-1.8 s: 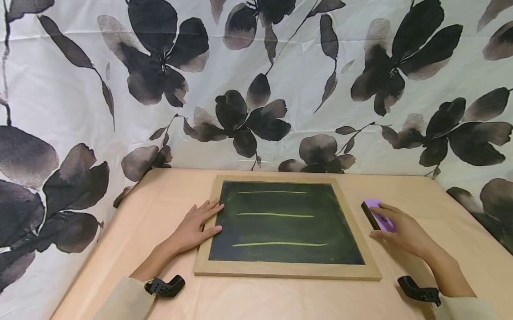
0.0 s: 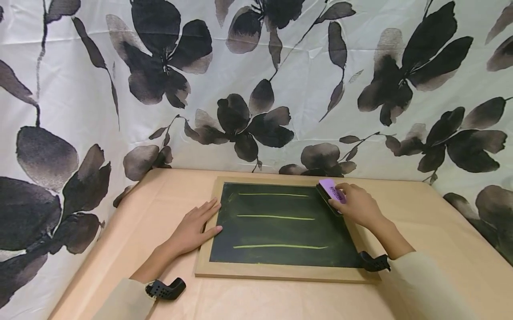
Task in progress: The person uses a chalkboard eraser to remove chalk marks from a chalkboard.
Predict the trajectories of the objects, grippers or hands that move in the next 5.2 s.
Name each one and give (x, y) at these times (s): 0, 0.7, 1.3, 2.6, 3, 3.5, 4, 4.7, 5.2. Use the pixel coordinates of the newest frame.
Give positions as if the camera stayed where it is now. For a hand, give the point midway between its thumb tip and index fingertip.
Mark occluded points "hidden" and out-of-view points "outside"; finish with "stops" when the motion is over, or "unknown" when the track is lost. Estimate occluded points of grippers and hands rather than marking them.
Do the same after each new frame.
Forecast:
purple chalkboard eraser: (331, 195) (323, 198) (321, 199) (307, 196) (296, 192) (284, 191) (265, 190) (238, 190) (239, 192)
right hand: (341, 194) (330, 198) (330, 200) (314, 197) (302, 193) (290, 192) (272, 193) (244, 192) (247, 194)

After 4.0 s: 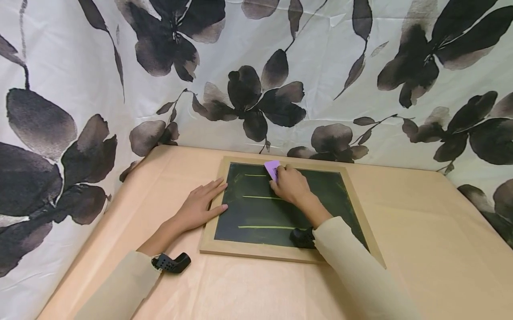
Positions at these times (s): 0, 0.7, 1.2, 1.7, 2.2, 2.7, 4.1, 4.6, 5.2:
purple chalkboard eraser: (274, 172) (246, 171) (247, 173) (276, 173) (305, 175) (316, 178) (314, 175) (295, 171) (274, 171)
right hand: (280, 175) (252, 173) (255, 176) (284, 175) (314, 176) (324, 180) (321, 179) (303, 175) (280, 173)

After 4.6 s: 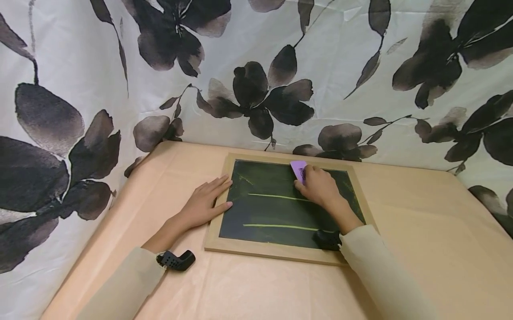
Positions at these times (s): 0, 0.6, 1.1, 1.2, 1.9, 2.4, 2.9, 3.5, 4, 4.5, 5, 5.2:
purple chalkboard eraser: (301, 173) (278, 173) (261, 171) (260, 171) (252, 176) (260, 180) (305, 182) (336, 200) (333, 199) (323, 196) (310, 194) (306, 193)
right hand: (308, 178) (284, 175) (269, 173) (268, 173) (258, 176) (269, 182) (314, 183) (344, 203) (341, 200) (331, 197) (319, 193) (314, 193)

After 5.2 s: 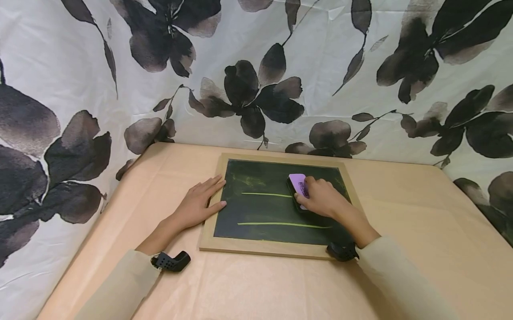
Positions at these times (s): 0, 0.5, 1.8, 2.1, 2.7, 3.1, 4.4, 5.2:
purple chalkboard eraser: (300, 189) (287, 188) (250, 183) (242, 184) (237, 190) (245, 188) (324, 187) (322, 191)
right hand: (308, 188) (294, 189) (258, 184) (249, 187) (246, 192) (254, 191) (333, 187) (330, 187)

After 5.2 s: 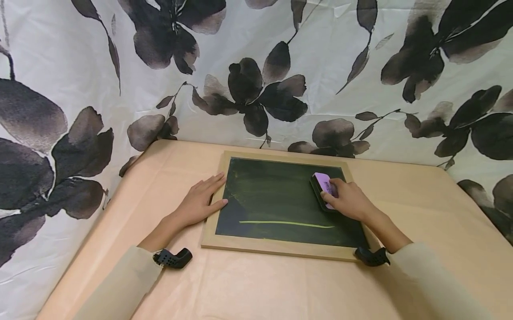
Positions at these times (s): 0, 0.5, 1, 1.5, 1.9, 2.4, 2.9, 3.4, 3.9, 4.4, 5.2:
purple chalkboard eraser: (325, 190) (310, 191) (291, 190) (276, 188) (261, 188) (245, 189) (238, 190) (238, 193) (263, 191) (308, 197) (340, 211)
right hand: (333, 187) (318, 187) (299, 186) (284, 184) (268, 185) (253, 187) (246, 193) (245, 196) (270, 194) (317, 197) (349, 209)

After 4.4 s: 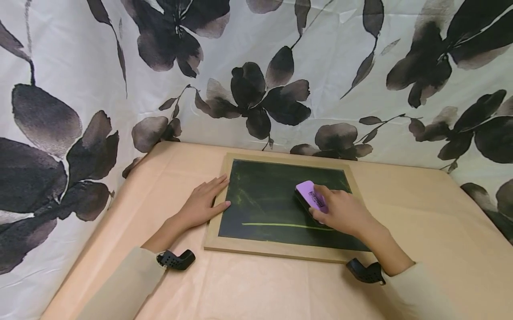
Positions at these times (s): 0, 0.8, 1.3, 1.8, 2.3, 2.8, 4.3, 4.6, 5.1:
purple chalkboard eraser: (311, 199) (343, 213) (332, 215) (322, 214) (311, 213) (301, 212) (264, 215) (252, 216) (241, 216)
right hand: (320, 199) (351, 211) (339, 212) (329, 212) (319, 212) (308, 211) (270, 217) (259, 219) (248, 219)

